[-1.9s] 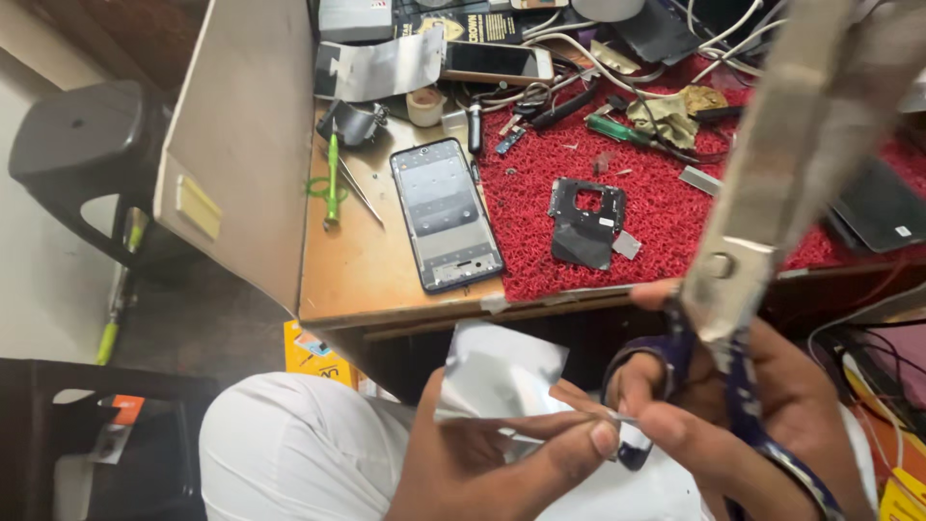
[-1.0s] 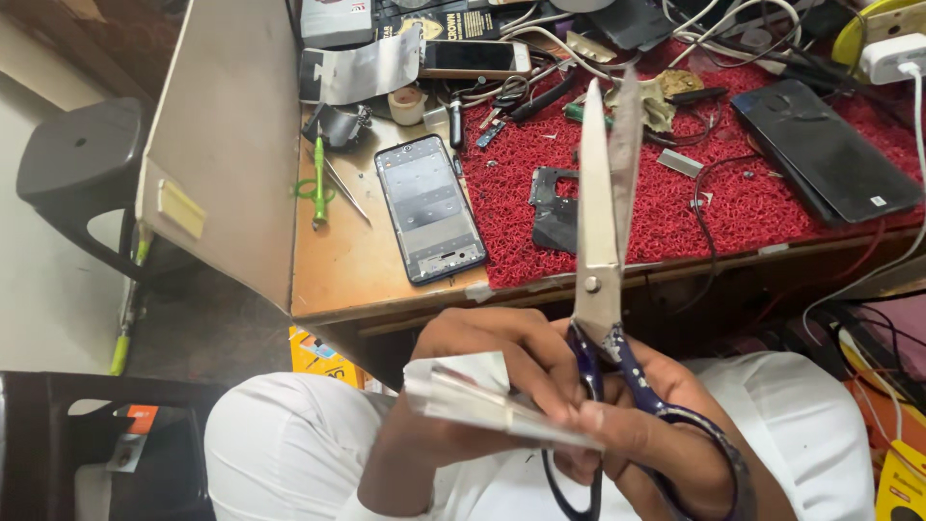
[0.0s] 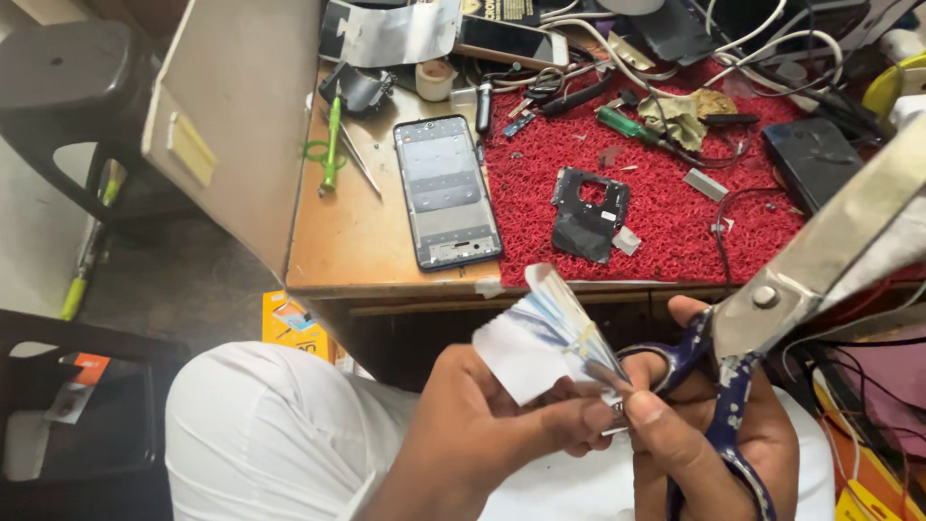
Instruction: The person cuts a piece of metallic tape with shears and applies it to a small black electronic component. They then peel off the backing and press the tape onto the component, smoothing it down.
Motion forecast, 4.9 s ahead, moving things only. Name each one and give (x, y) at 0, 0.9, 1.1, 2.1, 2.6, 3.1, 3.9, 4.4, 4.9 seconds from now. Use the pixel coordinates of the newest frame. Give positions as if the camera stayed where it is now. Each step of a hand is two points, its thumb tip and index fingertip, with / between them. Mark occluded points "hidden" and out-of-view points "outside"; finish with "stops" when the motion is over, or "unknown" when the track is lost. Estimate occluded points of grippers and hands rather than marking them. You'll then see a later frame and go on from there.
large shears with dark blue handles: (764, 300) (621, 438) (619, 445) (636, 436) (633, 436) (632, 431) (646, 423) hidden hidden
shiny metallic tape strip: (550, 340) (533, 297) (519, 299) (517, 298) (505, 304) (504, 306) (473, 278) (483, 287) (568, 327)
left hand: (594, 423)/(591, 388) (596, 387)/(584, 357) (582, 386)/(568, 363) (579, 383)/(555, 352) (575, 392)/(557, 348) (575, 386)/(551, 338) (547, 353)/(548, 355) (543, 352)/(549, 342) (610, 395)/(617, 396)
right hand: (645, 409)/(683, 314) (629, 402)/(621, 445) (622, 400)/(617, 448) (633, 493)/(632, 410) (636, 478)/(635, 402) (629, 471)/(641, 393) (681, 414)/(625, 398) unknown

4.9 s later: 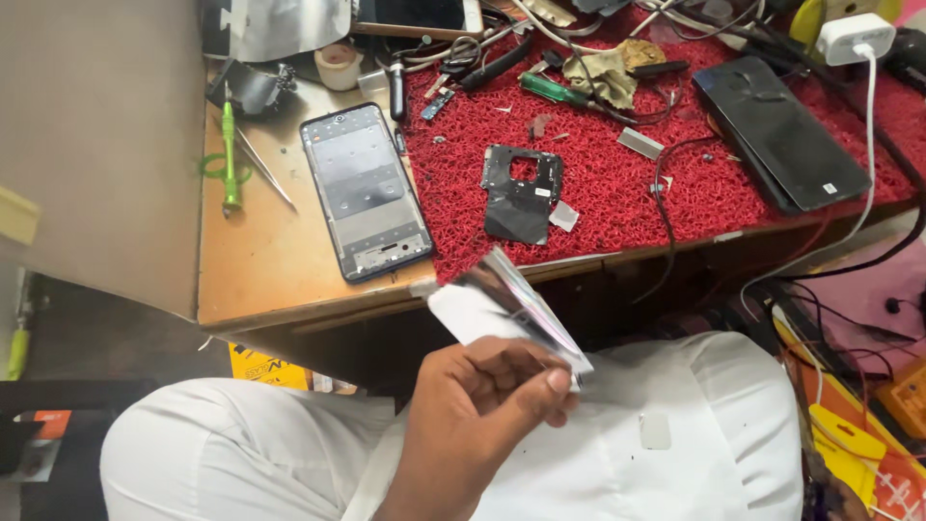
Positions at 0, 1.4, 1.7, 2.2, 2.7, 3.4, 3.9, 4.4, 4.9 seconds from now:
shiny metallic tape strip: (506, 316) (617, 345) (618, 340) (622, 299) (569, 188) (547, 150) (551, 172) (551, 175) (553, 180)
left hand: (556, 382)/(566, 379) (555, 363)/(540, 308) (595, 375)/(552, 315) (497, 266)/(513, 246) (477, 196)/(504, 181) (501, 161)/(501, 134) (496, 178)/(500, 148) (500, 177)/(501, 148) (495, 184)/(505, 152)

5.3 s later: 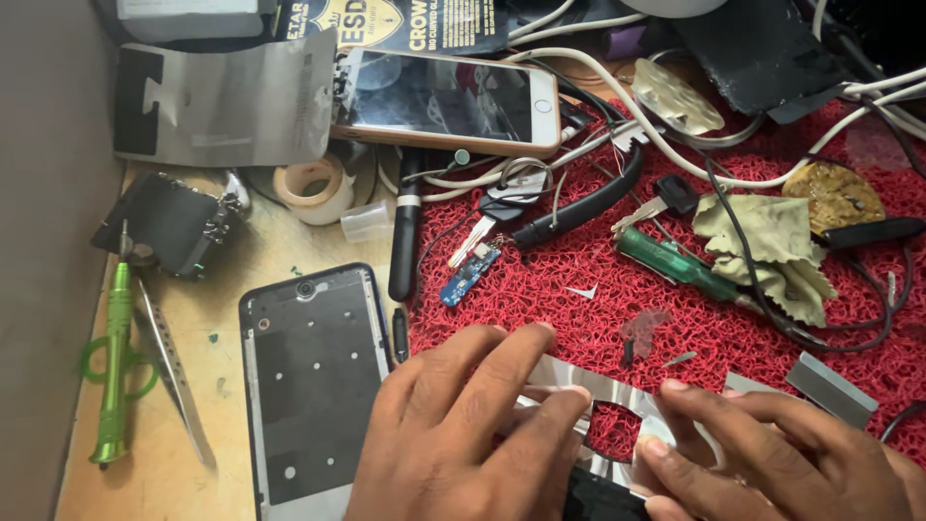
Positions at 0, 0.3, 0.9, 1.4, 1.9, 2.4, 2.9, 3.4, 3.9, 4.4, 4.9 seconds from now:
shiny metallic tape strip: (642, 411) (645, 413) (648, 415) (622, 433) (613, 448) (619, 448) (629, 441) (631, 429) (638, 421) (649, 430) (658, 455)
left hand: (570, 446)/(570, 400) (575, 440)/(572, 393) (575, 449)/(576, 401) (566, 431)/(559, 416) (551, 439)/(550, 429) (544, 440)/(541, 434) (527, 435)/(538, 405) (533, 432)/(546, 386) (527, 438)/(547, 376) (525, 447)/(556, 360) (532, 434)/(563, 340)
right hand: (649, 493)/(640, 431) (648, 484)/(649, 438) (662, 496)/(648, 456) (646, 468)/(639, 426) (643, 465)/(644, 428) (647, 468)/(652, 430) (650, 466)/(655, 428) (661, 476)/(665, 436) (663, 493)/(660, 448) (662, 481)/(698, 403) (657, 497)/(694, 388)

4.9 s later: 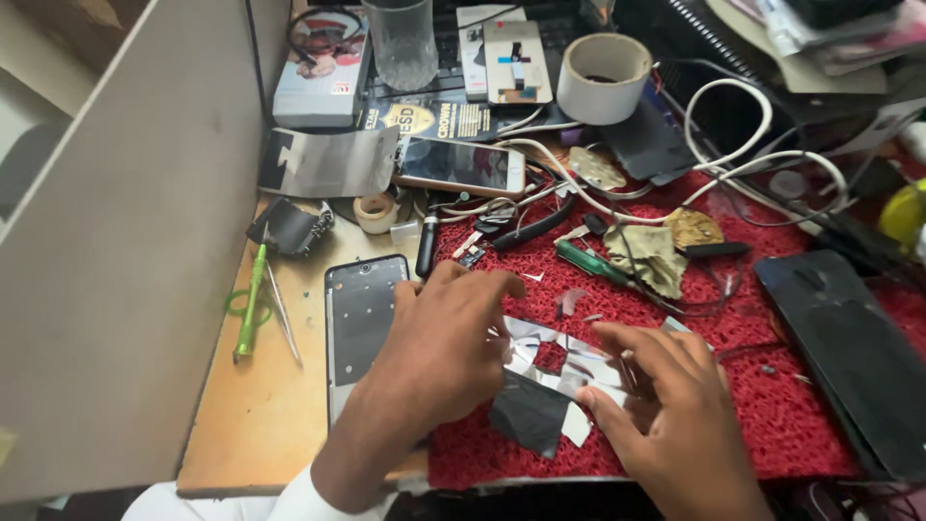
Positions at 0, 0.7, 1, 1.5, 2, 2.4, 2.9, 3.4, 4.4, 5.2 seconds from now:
shiny metallic tape strip: (576, 365) (586, 386) (600, 511) (589, 499) (593, 370) (565, 341) (572, 334) (606, 398) outside outside
black phone component with square cutout: (532, 405) (532, 405) (532, 405) (532, 405) (532, 405) (548, 407) (542, 394) (544, 448) outside outside
left hand: (499, 350)/(519, 293) (515, 383)/(517, 382) outside (480, 510)/(492, 507) (518, 326)/(509, 321) (547, 342)/(514, 316) (532, 311)/(523, 267) (539, 362)/(552, 327) outside/(492, 485) outside
right hand: (578, 396)/(599, 326) (617, 416)/(626, 398) (668, 499)/(684, 497) (657, 504)/(658, 501) (611, 375)/(628, 327) (571, 379)/(596, 327) (577, 377)/(600, 332) (593, 402)/(587, 355) outside outside

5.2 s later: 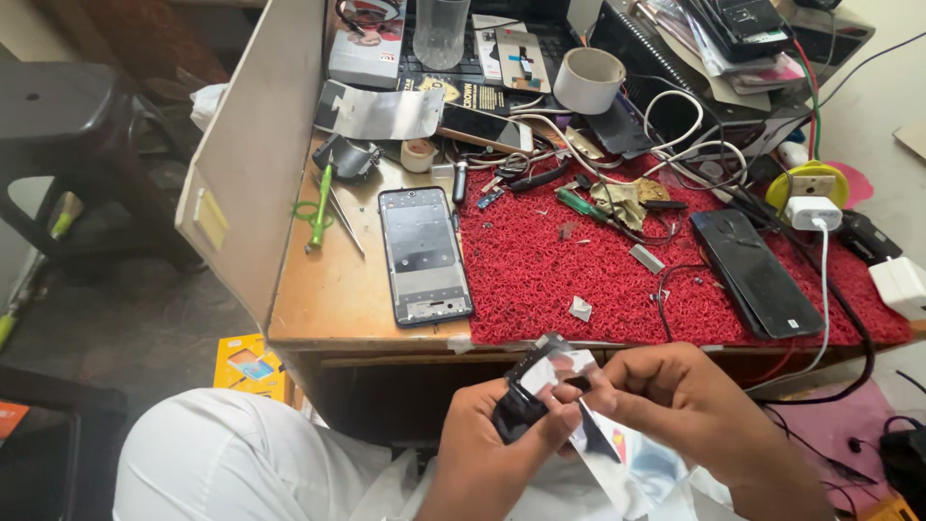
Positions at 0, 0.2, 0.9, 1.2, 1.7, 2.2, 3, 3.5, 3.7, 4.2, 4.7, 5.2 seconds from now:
shiny metallic tape strip: (593, 427) (596, 419) (591, 410) (574, 417) (573, 431) (574, 420) (615, 462) (676, 453) (679, 460) (673, 473) (651, 459) (543, 458)
black phone component with square cutout: (522, 405) (518, 410) (498, 401) (511, 380) (559, 390) (578, 415) (623, 513) (600, 460) (589, 470) (591, 481) (580, 469) (512, 466)
left hand: (573, 414)/(572, 404) (575, 418)/(576, 401) (568, 413)/(566, 411) (555, 435)/(557, 417) (568, 448)/(561, 429) (587, 458)/(582, 451) (564, 503)/(593, 494) (517, 416)/(565, 396) (568, 491)/(581, 477) (593, 503)/(597, 466) (593, 485)/(583, 468) (509, 480)/(493, 464)
right hand: (604, 398)/(604, 415) (611, 399)/(605, 413) (606, 403)/(594, 401) (613, 457)/(608, 436) (617, 471)/(626, 463) (633, 484)/(640, 475) outside/(586, 508) (625, 501)/(624, 492) (614, 510)/(621, 497) outside (602, 519)/(604, 506) outside/(642, 505)

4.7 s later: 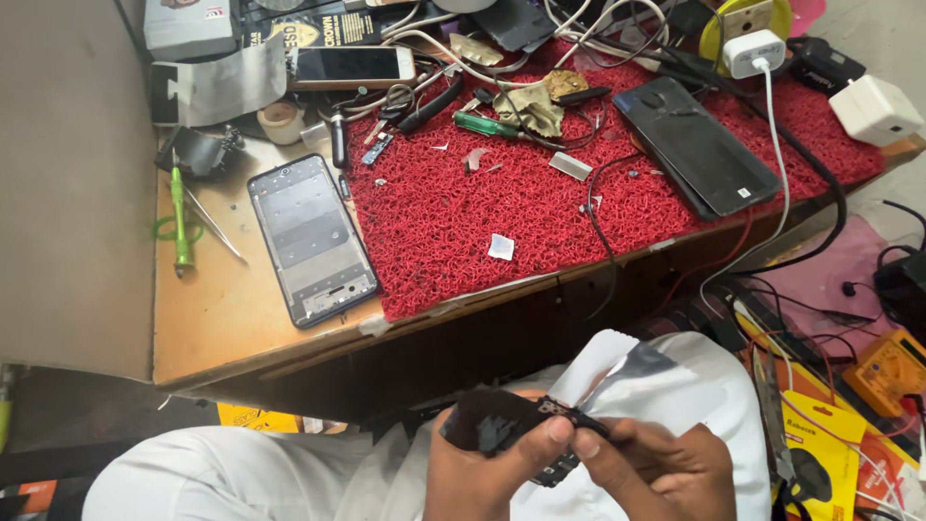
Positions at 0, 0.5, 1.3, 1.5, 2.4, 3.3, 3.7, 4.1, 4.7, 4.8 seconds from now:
shiny metallic tape strip: (622, 379) (534, 395) (513, 335) (486, 297) (500, 176) (509, 171) (507, 169) (483, 161) (494, 175) (495, 174)
black phone component with square cutout: (518, 431) (466, 427) (428, 394) (401, 361) (429, 239) (485, 291) stops
small grey rectangular blade: (570, 165) (570, 165) (570, 165) (570, 165) (640, 164) (542, 237) (547, 242) (554, 249) (567, 248) (566, 249)
left hand: (557, 429)/(549, 411) (502, 427)/(486, 415) (465, 384)/(451, 370) (442, 348)/(432, 336) (465, 225)/(463, 236) (472, 281)/(463, 218) (472, 278)/(461, 210) (469, 274)/(459, 210) (463, 260)/(452, 210) (462, 261)/(451, 210)
right hand: (589, 449)/(590, 434) (650, 474)/(627, 423) (729, 363)/(734, 351) (663, 274)/(667, 258) (632, 176)/(653, 150) (553, 269)/(563, 219) (571, 297)/(574, 229) (589, 325)/(583, 247) (593, 325)/(589, 246) (594, 327)/(592, 248)

